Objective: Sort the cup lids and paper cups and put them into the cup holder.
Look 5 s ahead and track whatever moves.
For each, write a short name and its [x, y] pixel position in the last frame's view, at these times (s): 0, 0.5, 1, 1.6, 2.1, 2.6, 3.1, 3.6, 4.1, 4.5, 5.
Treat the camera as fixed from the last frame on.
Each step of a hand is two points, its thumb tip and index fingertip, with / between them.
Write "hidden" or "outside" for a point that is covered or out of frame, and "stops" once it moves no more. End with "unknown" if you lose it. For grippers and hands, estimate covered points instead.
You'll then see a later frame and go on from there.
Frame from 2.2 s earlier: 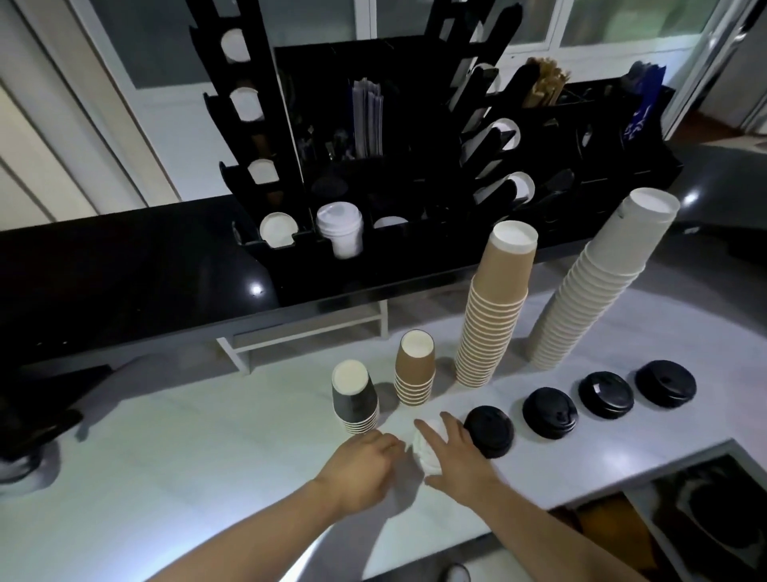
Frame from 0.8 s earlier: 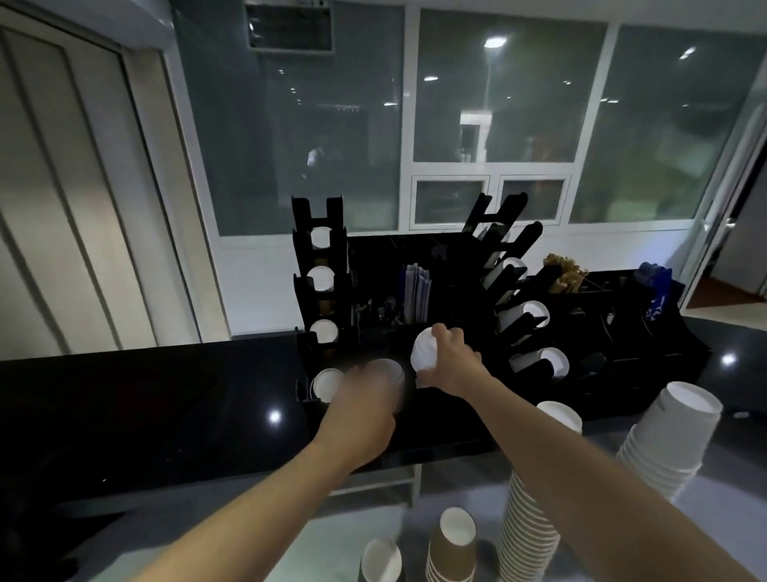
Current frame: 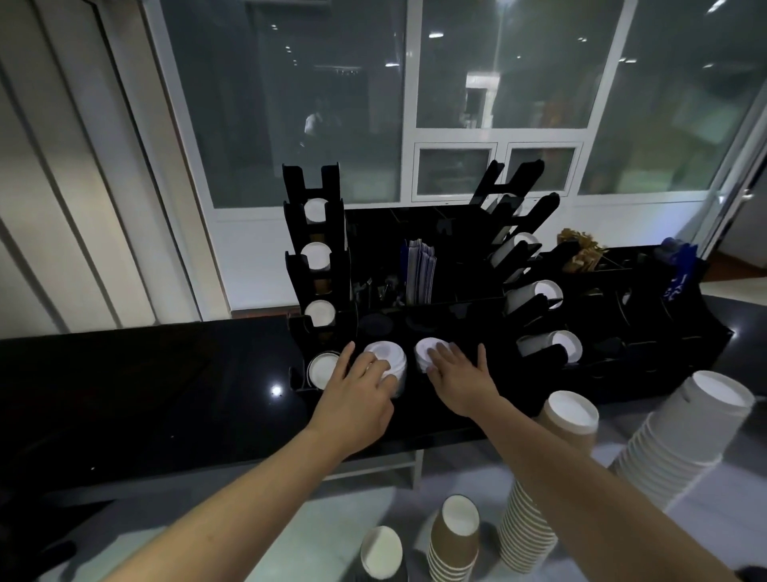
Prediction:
stack of black lids: outside outside outside outside outside [528, 385] [500, 333] [490, 342] hidden hidden hidden
left hand: [380, 400]/[380, 388] [434, 453]/[421, 459] outside outside outside [448, 428]/[450, 413] [447, 376]/[447, 362] [441, 380]/[442, 352] [438, 384]/[446, 352] [463, 369]/[468, 358] [506, 394]/[499, 347]
right hand: [431, 362]/[430, 343] [458, 419]/[456, 425] outside outside outside/[504, 562] [511, 418]/[505, 342] [504, 363]/[478, 310] [496, 369]/[476, 326] [503, 351]/[494, 347] [528, 314]/[511, 322] [626, 367]/[599, 366]

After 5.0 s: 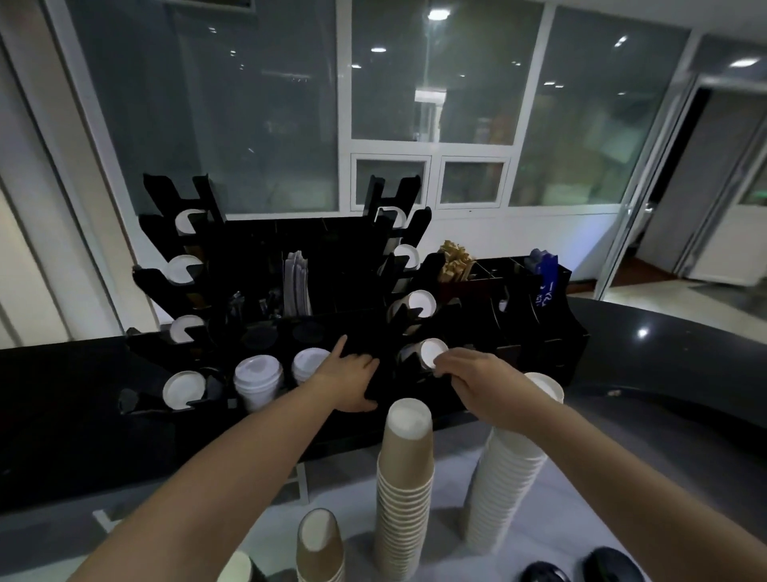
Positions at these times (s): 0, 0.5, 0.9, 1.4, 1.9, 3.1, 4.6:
stack of black lids: outside outside outside outside outside [505, 333] [462, 346]
left hand: [376, 403]/[376, 357] [374, 403]/[373, 353] [360, 380]/[359, 361] [344, 473]/[324, 498] outside [478, 364]/[477, 344] [448, 361]/[442, 371]
right hand: [457, 373]/[438, 373] [470, 386]/[456, 381] [457, 386]/[473, 398] [481, 481]/[501, 491] outside [505, 377]/[500, 306] [469, 378]/[447, 330]

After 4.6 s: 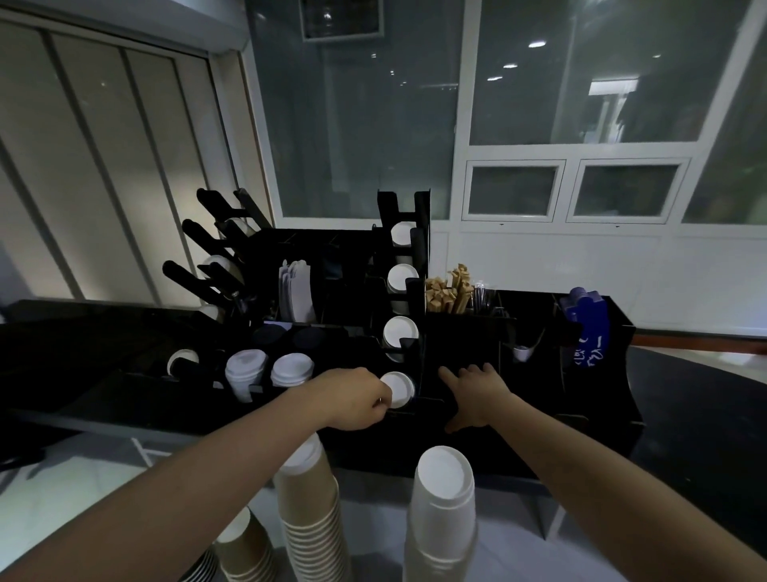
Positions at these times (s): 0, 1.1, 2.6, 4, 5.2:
stack of black lids: outside outside outside [528, 392] hidden
left hand: [380, 403]/[376, 412] [382, 414]/[383, 417] outside [449, 398]/[456, 411] [493, 367]/[470, 381]
right hand: [445, 431]/[443, 367] [536, 426]/[530, 414] outside [523, 420]/[518, 370] [584, 425]/[579, 427]

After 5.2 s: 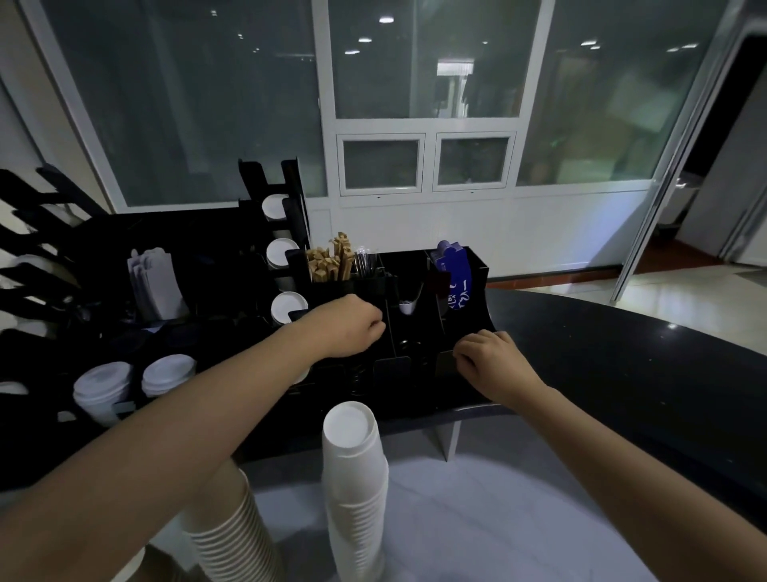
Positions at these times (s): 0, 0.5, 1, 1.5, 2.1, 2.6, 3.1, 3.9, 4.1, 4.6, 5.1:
stack of black lids: outside outside outside outside [487, 348] [464, 332] [462, 354] hidden hidden hidden hidden
left hand: [382, 321]/[362, 337] [462, 410]/[440, 427] outside outside [474, 376]/[472, 377] [406, 330]/[421, 331] [407, 364]/[424, 354] [409, 348]/[422, 345] [409, 339]/[426, 337] [371, 344]/[390, 333] [314, 486]/[310, 431]
right hand: [461, 354]/[457, 357] [494, 434]/[509, 443] outside outside/[483, 576] [484, 379]/[489, 322] [470, 356]/[457, 315] [470, 370]/[458, 334] [484, 365]/[465, 344] [483, 349]/[470, 336] [431, 372]/[420, 365] [337, 512]/[355, 415]

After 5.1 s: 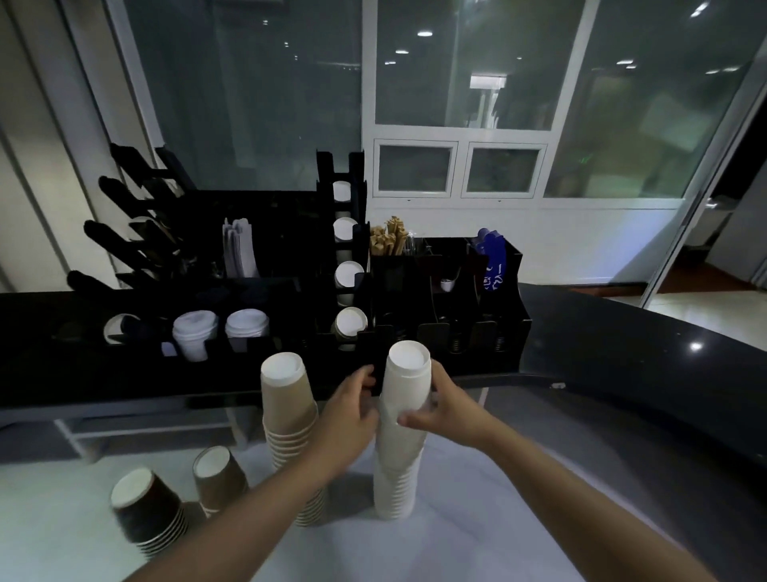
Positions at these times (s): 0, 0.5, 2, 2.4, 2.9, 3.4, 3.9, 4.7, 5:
short stack of white paper cups: [405, 386] [409, 387] [439, 318] [450, 299] [431, 267] [388, 188] [372, 121] [336, 170] [339, 173]
tall stack of white paper cups: [397, 474] [396, 484] [410, 438] [404, 449] [396, 441] stops
left hand: [375, 407]/[372, 366] [423, 463]/[401, 400] [450, 390]/[423, 364] [426, 433]/[404, 391] [418, 346]/[383, 313] [386, 233]/[364, 209] [308, 177]/[310, 173] [311, 200]/[324, 174] [316, 196]/[323, 179]
right hand: [397, 422]/[410, 356] [396, 435]/[411, 394] [414, 358]/[431, 328] [435, 330]/[439, 310] [422, 293]/[418, 282] [398, 185]/[391, 194] [366, 116]/[396, 104] [341, 164]/[346, 160] [352, 169]/[352, 169]

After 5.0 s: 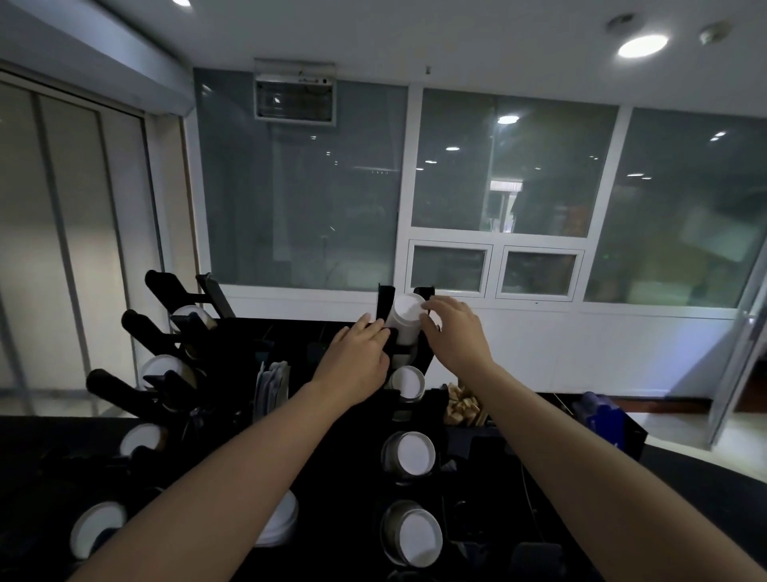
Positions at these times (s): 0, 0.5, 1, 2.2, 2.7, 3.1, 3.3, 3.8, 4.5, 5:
short stack of white paper cups: outside outside outside outside outside outside [583, 578] [578, 550] [512, 409] [444, 346]
left hand: [380, 347]/[387, 323] outside outside outside outside outside outside outside [475, 534]/[467, 505] [391, 478]/[404, 462]
right hand: [425, 315]/[422, 312] [551, 522]/[573, 555] outside outside outside outside outside/[545, 575] outside/[554, 538] [512, 424]/[487, 409] [422, 372]/[454, 331]

